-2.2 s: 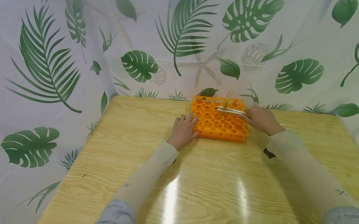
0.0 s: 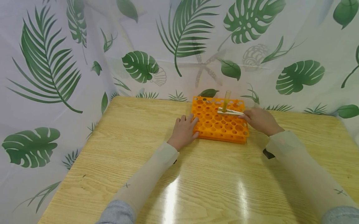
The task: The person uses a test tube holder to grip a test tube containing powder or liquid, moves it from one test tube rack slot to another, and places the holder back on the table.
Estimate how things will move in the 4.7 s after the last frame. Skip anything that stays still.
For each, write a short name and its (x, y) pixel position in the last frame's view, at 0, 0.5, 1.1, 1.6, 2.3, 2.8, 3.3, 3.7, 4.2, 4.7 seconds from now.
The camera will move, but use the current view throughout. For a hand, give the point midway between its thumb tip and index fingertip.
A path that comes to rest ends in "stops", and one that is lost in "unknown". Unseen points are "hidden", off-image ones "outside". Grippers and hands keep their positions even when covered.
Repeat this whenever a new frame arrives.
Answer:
wooden test tube holder: (232, 112) (232, 112) (232, 111) (232, 109) (233, 106) (233, 104) (234, 102) (235, 98) (236, 95) (237, 93)
right hand: (244, 119) (243, 119) (244, 117) (244, 117) (247, 114) (245, 112) (246, 110) (248, 107) (250, 104) (251, 102)

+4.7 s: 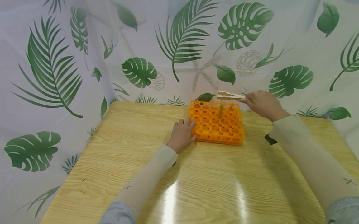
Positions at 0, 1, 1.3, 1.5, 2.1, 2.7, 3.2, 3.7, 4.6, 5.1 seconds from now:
wooden test tube holder: (232, 96) (232, 93) (232, 93) (233, 93) (233, 94) (232, 98) (233, 100) (235, 103) (236, 110) (239, 112)
right hand: (245, 104) (246, 103) (246, 102) (247, 103) (247, 104) (247, 107) (248, 110) (250, 114) (246, 119) (253, 123)

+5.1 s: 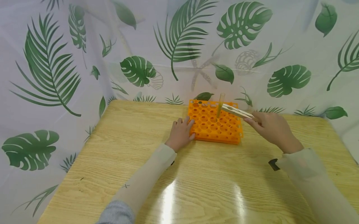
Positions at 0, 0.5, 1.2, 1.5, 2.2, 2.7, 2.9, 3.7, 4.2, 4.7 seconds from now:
wooden test tube holder: (238, 111) (244, 111) (256, 112) (261, 113) (270, 118) (275, 121) (276, 124) (287, 131) (290, 134) (290, 138)
right hand: (251, 123) (252, 118) (263, 119) (266, 120) (273, 124) (278, 127) (279, 128) (288, 135) (290, 140) (290, 142)

